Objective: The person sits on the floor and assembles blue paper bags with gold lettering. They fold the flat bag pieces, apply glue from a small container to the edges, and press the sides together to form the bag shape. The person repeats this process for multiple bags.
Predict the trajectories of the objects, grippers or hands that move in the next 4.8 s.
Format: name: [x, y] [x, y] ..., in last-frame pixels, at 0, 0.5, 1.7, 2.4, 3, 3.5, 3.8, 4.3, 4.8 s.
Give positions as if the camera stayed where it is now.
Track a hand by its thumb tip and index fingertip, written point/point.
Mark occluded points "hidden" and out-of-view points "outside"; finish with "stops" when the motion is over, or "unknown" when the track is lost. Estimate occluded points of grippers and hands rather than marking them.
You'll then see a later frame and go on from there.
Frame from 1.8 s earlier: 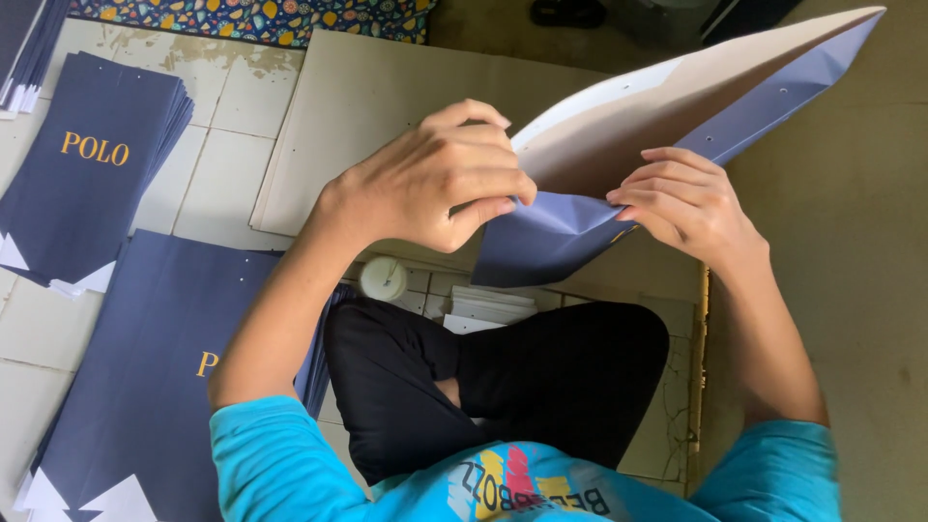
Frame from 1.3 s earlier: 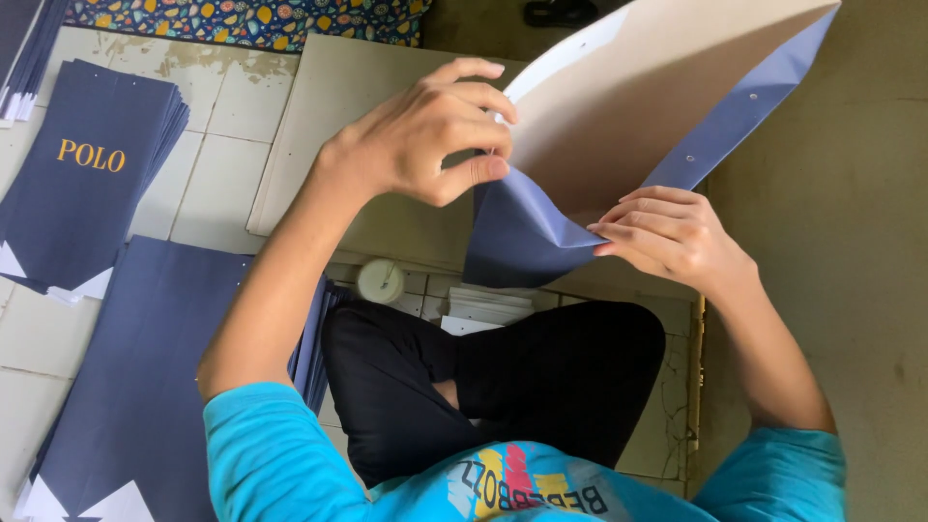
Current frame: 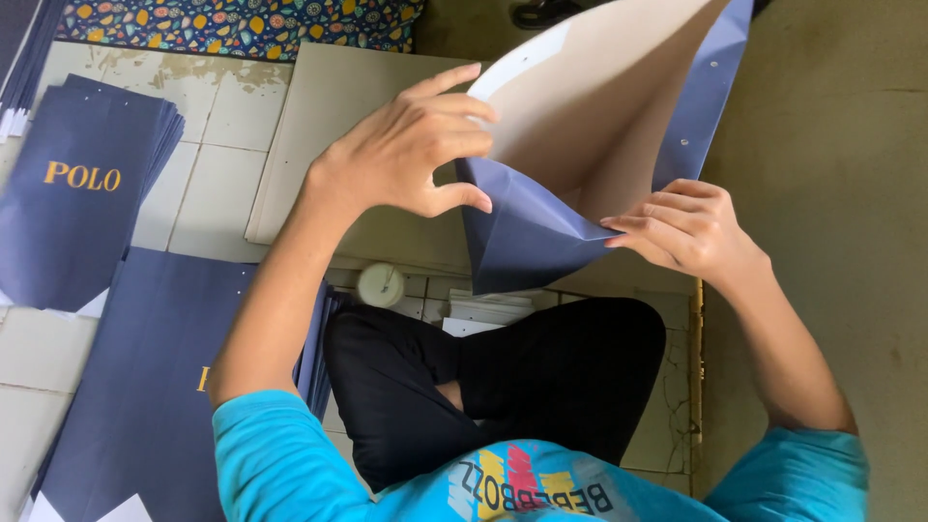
blue paper bag with gold POLO lettering: [594, 145] [530, 133] [542, 136] [545, 137] [549, 139] [539, 141] [528, 140] [510, 137] [510, 131]
left hand: [499, 204]/[461, 162] [466, 143]/[464, 163] [537, 234]/[524, 221] [524, 213]/[517, 197] [514, 229]/[509, 221] [505, 230]/[501, 228] [490, 214]/[484, 210] [497, 221]/[500, 232] [488, 223]/[480, 217]
right hand: [607, 242]/[615, 222] [602, 235]/[609, 218] [588, 242]/[590, 236] [586, 258]/[587, 229] [532, 235]/[537, 233] [524, 231]/[529, 240] [557, 213]/[560, 220] [546, 196]/[547, 205] [559, 167]/[558, 170]

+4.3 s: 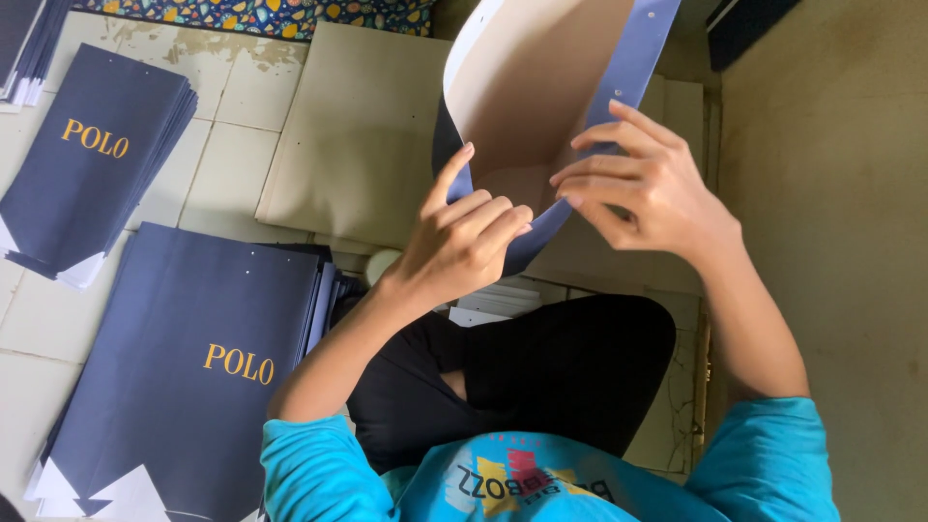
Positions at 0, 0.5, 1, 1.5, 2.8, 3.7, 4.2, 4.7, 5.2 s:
blue paper bag with gold POLO lettering: [534, 123] [534, 117] [562, 123] [561, 123] [559, 107] [557, 106] [535, 98] [564, 113] [612, 133]
left hand: [516, 210]/[519, 221] [507, 211]/[499, 205] [454, 150]/[450, 153] [515, 159]/[506, 160] [507, 185]/[506, 160] [514, 183]/[501, 167] [540, 163]/[538, 174] [635, 179]/[680, 148] [581, 101]/[576, 97]
right hand: [568, 187]/[568, 196] [582, 156]/[580, 160] [599, 154]/[623, 138] [594, 163]/[616, 160] [513, 173]/[512, 170] [521, 172]/[518, 171] [585, 171]/[594, 122] [677, 114]/[674, 85] [755, 72]/[723, 60]

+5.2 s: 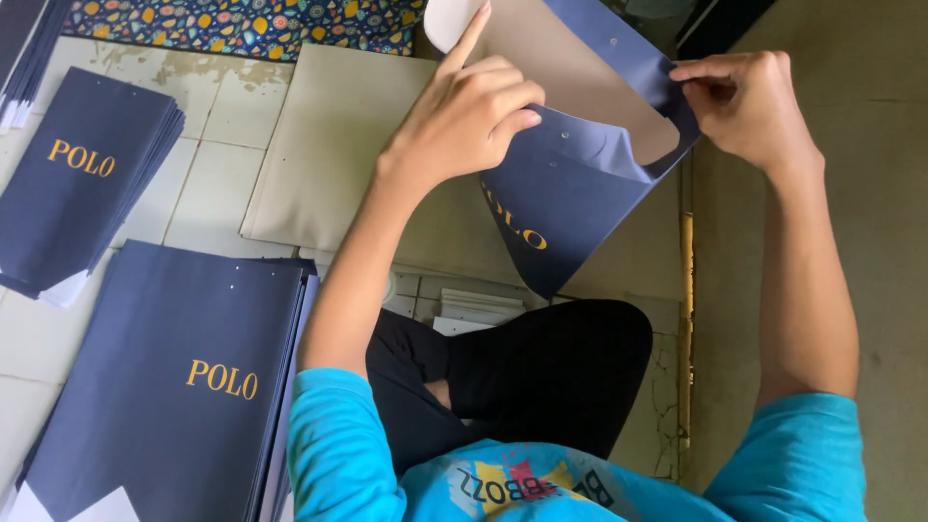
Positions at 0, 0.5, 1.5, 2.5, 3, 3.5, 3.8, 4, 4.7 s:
blue paper bag with gold POLO lettering: [573, 145] [559, 145] [543, 166] [535, 165] [568, 164] [568, 159] [568, 156] [573, 161] [595, 190]
left hand: [539, 115]/[535, 111] [560, 155]/[570, 130] [528, 190]/[521, 190] [510, 171]/[508, 193] [484, 141]/[476, 69] [490, 131]/[489, 70] [487, 144]/[490, 81] [495, 147]/[492, 97] [508, 184]/[504, 196]
right hand: [702, 87]/[672, 77] [611, 198]/[629, 151] [624, 196]/[652, 195] [666, 155]/[663, 169] [756, 145]/[752, 145] [604, 148]/[610, 135] [601, 157]/[616, 159] [636, 165]/[646, 164] [602, 227]/[621, 175]

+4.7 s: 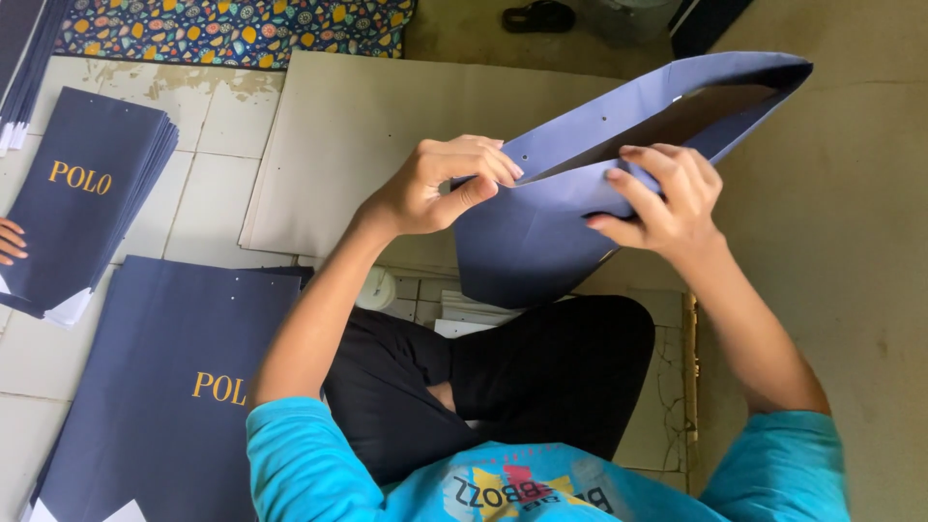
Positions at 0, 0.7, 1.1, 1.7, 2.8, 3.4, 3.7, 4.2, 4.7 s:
blue paper bag with gold POLO lettering: [587, 188] [590, 187] [584, 184] [584, 162] [577, 148] [570, 151] [565, 151] [557, 148] [550, 164]
left hand: [497, 187]/[495, 199] [467, 209]/[485, 183] [477, 182]/[497, 168] [503, 233]/[519, 165] [504, 208]/[486, 207] [507, 230]/[501, 232] [488, 216]/[485, 223] [492, 163]/[498, 175] [452, 167]/[463, 185]
right hand: [596, 225]/[614, 171] [581, 228]/[595, 198] [587, 222]/[598, 195] [594, 229]/[608, 218] [550, 227]/[557, 225] [531, 226]/[531, 233] [590, 194]/[587, 197] [572, 175]/[569, 179] [615, 143]/[610, 149]

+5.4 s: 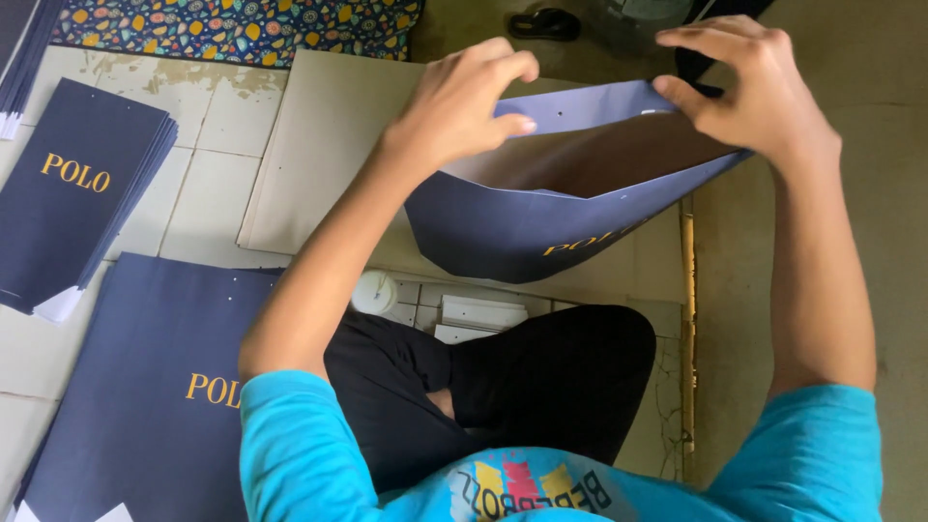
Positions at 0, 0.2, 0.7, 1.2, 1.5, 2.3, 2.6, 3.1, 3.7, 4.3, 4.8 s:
blue paper bag with gold POLO lettering: [558, 188] [562, 184] [560, 192] [556, 190] [559, 193] [559, 196] [553, 196] [557, 191] [557, 193] [565, 190] [583, 197]
left hand: [530, 130]/[526, 83] [572, 139]/[580, 84] [574, 91]/[630, 77] [594, 104]/[591, 94] [593, 80]/[602, 94] [594, 120]/[594, 81] [578, 103]/[584, 99] [536, 107]/[516, 104] [545, 108]/[527, 109] [479, 87]/[452, 88] [506, 88]/[502, 92]
right hand: [658, 84]/[657, 54] [646, 90]/[640, 67] [652, 98]/[648, 87] [644, 96]/[641, 90] [645, 91]/[645, 89] [653, 89]/[660, 94] [637, 103]/[627, 93] [629, 105]/[619, 88] [623, 104]/[609, 98] [626, 82]/[617, 80] [538, 83]/[536, 93]

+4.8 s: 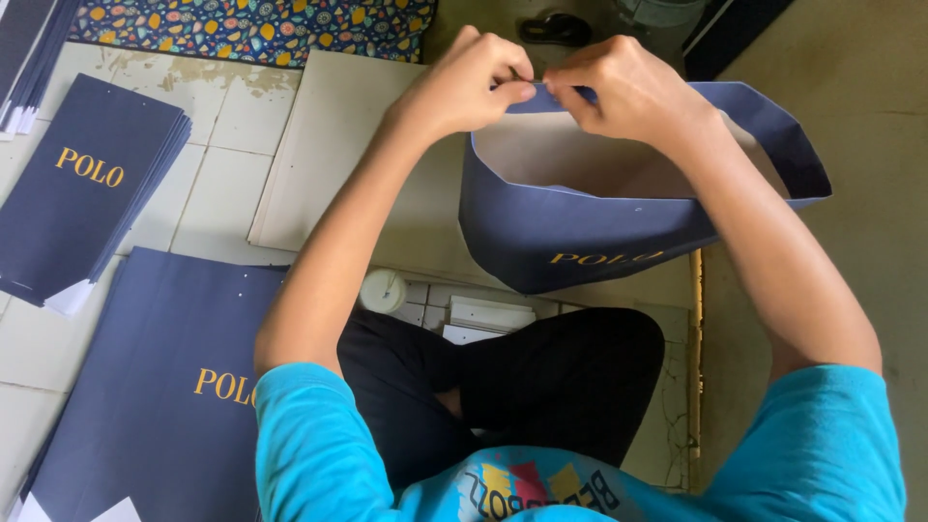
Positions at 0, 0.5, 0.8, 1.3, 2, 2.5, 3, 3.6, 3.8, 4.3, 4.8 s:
blue paper bag with gold POLO lettering: [602, 196] [596, 185] [593, 190] [605, 170] [588, 171] [568, 204] [569, 143] [528, 155] [517, 176] [517, 168] [520, 163]
left hand: [529, 85]/[524, 90] [495, 141]/[467, 124] [470, 117]/[455, 109] [529, 185]/[504, 133] [435, 228]/[375, 204] [409, 188]/[369, 153] [419, 123]/[377, 85] [410, 199]/[383, 199] [414, 225]/[389, 220] [420, 222]/[402, 214] [467, 245]/[474, 228]
right hand: [561, 81]/[558, 91] [539, 169]/[548, 127] [582, 155]/[585, 147] [565, 175]/[586, 177] [843, 179]/[815, 185] [746, 154]/[755, 147] [748, 145]/[759, 142] [638, 203]/[643, 211] [613, 239]/[636, 229] [524, 259]/[510, 227] [514, 246]/[505, 236]

